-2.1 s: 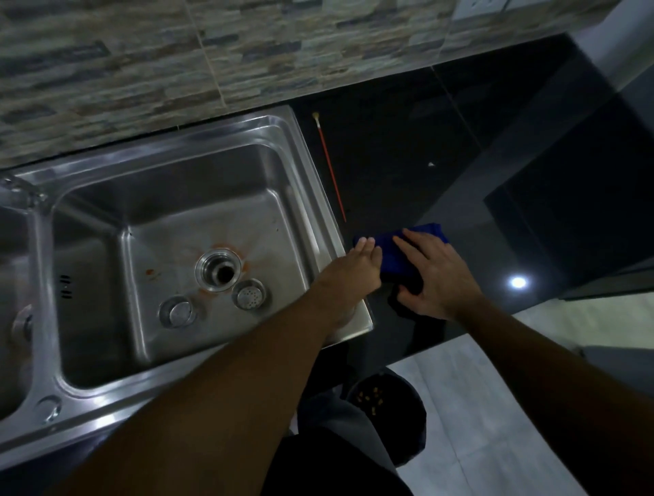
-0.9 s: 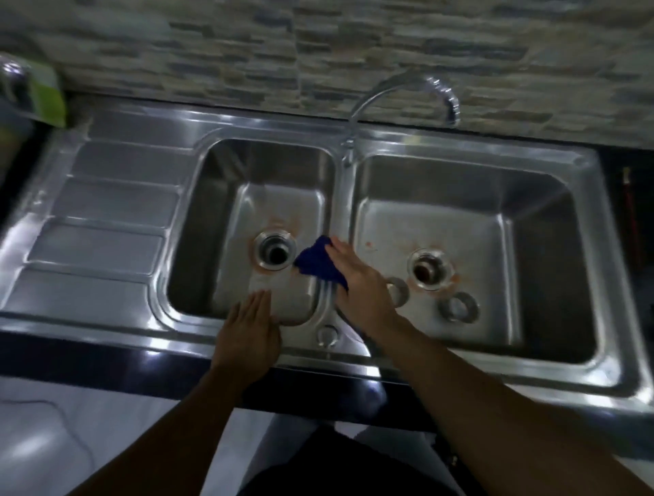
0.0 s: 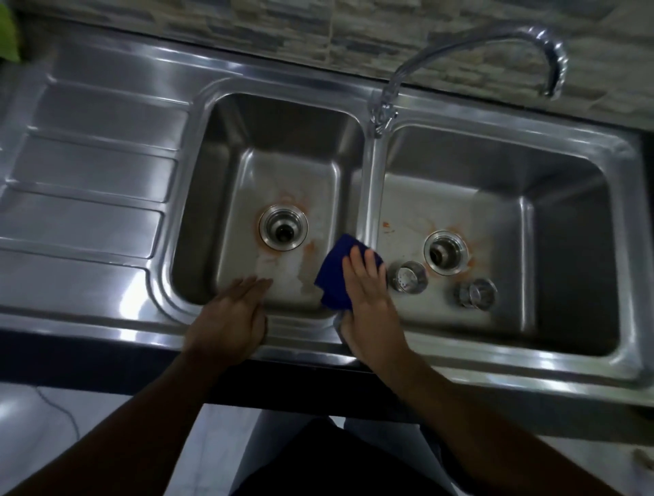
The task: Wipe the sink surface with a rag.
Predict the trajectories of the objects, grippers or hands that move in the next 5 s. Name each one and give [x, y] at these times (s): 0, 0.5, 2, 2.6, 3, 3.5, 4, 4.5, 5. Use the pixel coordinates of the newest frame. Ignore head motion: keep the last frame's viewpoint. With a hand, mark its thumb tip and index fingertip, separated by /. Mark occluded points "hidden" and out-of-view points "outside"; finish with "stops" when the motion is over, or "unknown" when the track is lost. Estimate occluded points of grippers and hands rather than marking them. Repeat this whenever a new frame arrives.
blue rag: [345, 271] [357, 176] [325, 119] [332, 113] [245, 96] [180, 254] [317, 300] [309, 233] [310, 183]
left hand: [260, 309]/[269, 280] [254, 306]/[263, 276] [188, 172]/[180, 144] [184, 171]/[176, 141] [145, 216]/[145, 184] [123, 215]/[127, 186] [170, 240]/[162, 210] [186, 182]/[183, 151] [196, 137]/[196, 113]
right hand: [345, 311]/[349, 258] [364, 204]/[363, 164] [299, 133]/[310, 83] [326, 141]/[321, 89] [233, 114]/[211, 70] [198, 276]/[163, 244] [334, 325]/[307, 311] [322, 230]/[314, 215] [291, 191]/[313, 166]

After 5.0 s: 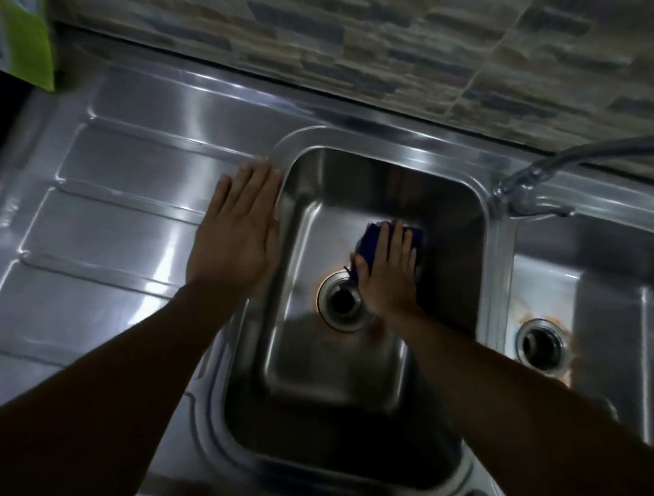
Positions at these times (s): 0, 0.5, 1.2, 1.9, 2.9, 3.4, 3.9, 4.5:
blue rag: [385, 248] [389, 243] [370, 324] [295, 331] [379, 318] [316, 237] [386, 313] [468, 381]
left hand: [274, 209]/[274, 172] [270, 208]/[272, 166] [271, 209]/[276, 167] [267, 207]/[271, 165] [269, 208]/[276, 167] [270, 209]/[274, 168] [264, 210]/[272, 169] [372, 428]/[378, 380]
right hand: [361, 256]/[390, 227] [369, 257]/[390, 235] [344, 360]/[366, 317] [294, 383]/[275, 332] [349, 351]/[371, 303] [301, 273]/[303, 230] [372, 334]/[377, 300] [478, 432]/[488, 365]

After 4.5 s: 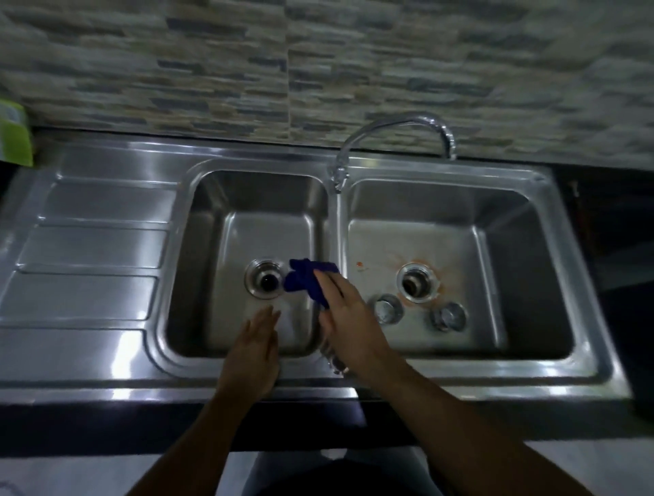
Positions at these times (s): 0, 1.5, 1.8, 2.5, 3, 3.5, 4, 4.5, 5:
blue rag: [312, 279] [404, 184] [387, 175] [529, 193] [547, 234] [555, 254] [481, 348] [471, 348] [504, 247]
left hand: [273, 333]/[276, 306] [360, 243]/[358, 214] [353, 243]/[357, 215] [389, 273]/[370, 241] [384, 287]/[369, 260] [379, 290]/[367, 261] [356, 302]/[353, 270] [357, 300]/[353, 266] [368, 241]/[357, 214]
right hand: [324, 309]/[321, 267] [419, 209]/[412, 177] [385, 194]/[383, 165] [524, 213]/[526, 192] [565, 250]/[557, 224] [557, 283]/[557, 250] [496, 370]/[482, 336] [491, 365]/[476, 338] [518, 256]/[515, 244]

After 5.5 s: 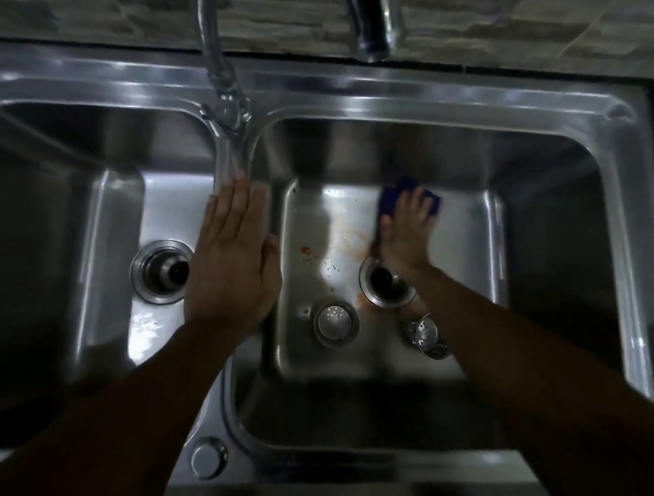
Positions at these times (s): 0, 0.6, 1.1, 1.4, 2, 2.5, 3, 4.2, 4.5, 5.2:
blue rag: [409, 205] [466, 203] [299, 203] [402, 203] [302, 211] [446, 214] [469, 236] [465, 255] [438, 336] [451, 310]
metal sink strainer basket: [429, 335] [429, 335] [429, 335] [429, 335] [429, 335] [429, 335] [429, 335] [362, 311] [354, 269] [438, 207]
left hand: [268, 234]/[256, 184] [265, 233]/[257, 185] [262, 230]/[251, 182] [261, 231]/[256, 184] [264, 230]/[251, 182] [265, 232]/[251, 184] [416, 341]/[415, 275] [378, 344]/[360, 278] [374, 300]/[352, 245] [454, 237]/[439, 178]
right hand: [388, 219]/[410, 197] [450, 229]/[467, 202] [272, 222]/[291, 189] [397, 229]/[406, 192] [287, 253]/[285, 207] [442, 244]/[445, 208] [457, 270]/[461, 229] [458, 290]/[453, 247] [475, 379]/[429, 338] [434, 345]/[438, 295]

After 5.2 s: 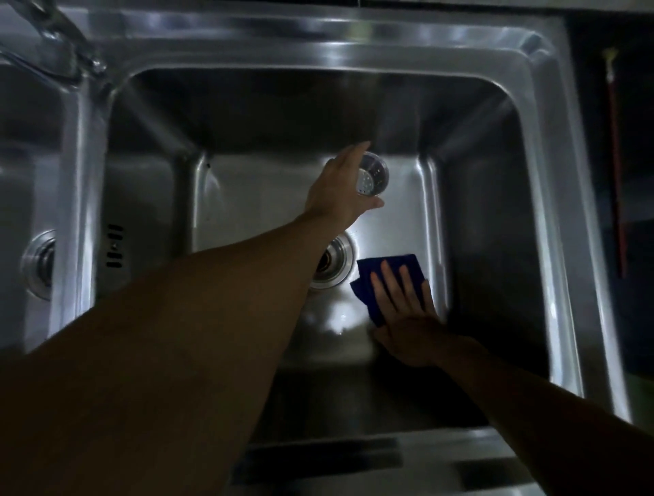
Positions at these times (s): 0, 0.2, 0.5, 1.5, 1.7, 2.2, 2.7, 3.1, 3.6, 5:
blue rag: [389, 286] [390, 278] [390, 274] [226, 253] [261, 318] [270, 329] [273, 187] [335, 316] [355, 315] [373, 418]
metal sink strainer basket: [258, 306] [258, 306] [258, 306] [178, 167] [177, 164] [172, 160] [175, 165] [210, 180] [249, 189] [244, 191]
left hand: [383, 206]/[363, 142] [361, 188]/[334, 141] [295, 333]/[269, 269] [183, 198]/[177, 120] [186, 196]/[174, 119] [189, 198]/[164, 110] [190, 204]/[171, 121] [207, 213]/[203, 141] [266, 214]/[240, 161] [321, 452]/[319, 408]
right hand: [373, 325]/[375, 271] [375, 321]/[376, 267] [374, 323]/[376, 267] [223, 298]/[203, 255] [279, 356]/[242, 336] [286, 369]/[243, 350] [252, 221]/[249, 176] [352, 340]/[308, 327] [382, 347]/[330, 324] [374, 484]/[362, 413]

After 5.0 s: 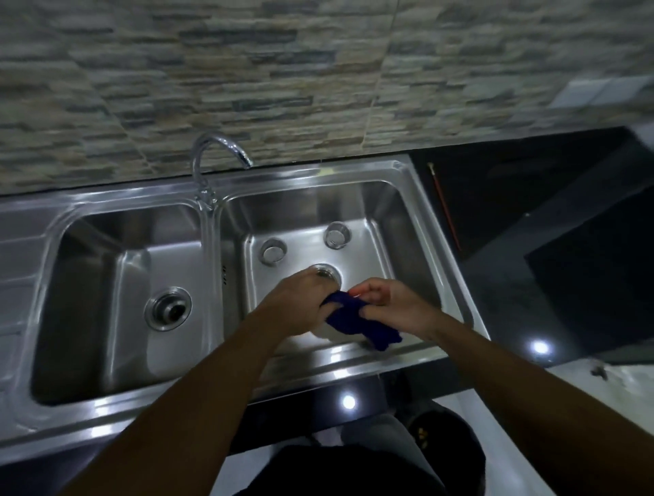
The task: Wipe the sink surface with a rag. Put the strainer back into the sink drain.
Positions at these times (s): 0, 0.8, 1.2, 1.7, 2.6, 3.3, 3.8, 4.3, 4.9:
blue rag: [360, 319] [512, 276] [519, 301] [513, 295] stops
metal sink strainer basket: [336, 235] [336, 235] [336, 235] [336, 235] [336, 235] [336, 235] [334, 238] [323, 277] [321, 281]
left hand: [338, 300]/[335, 299] [521, 285]/[511, 273] [501, 305]/[493, 272] [492, 299]/[484, 266] [264, 283]/[258, 258] [238, 266]/[230, 246] stops
right hand: [359, 319]/[350, 297] [544, 285]/[524, 253] [513, 307]/[514, 278] [514, 301]/[517, 271] [355, 309]/[354, 271] [335, 253]/[340, 222] [322, 251]/[337, 224] [318, 292]/[325, 264] [316, 295]/[324, 267]

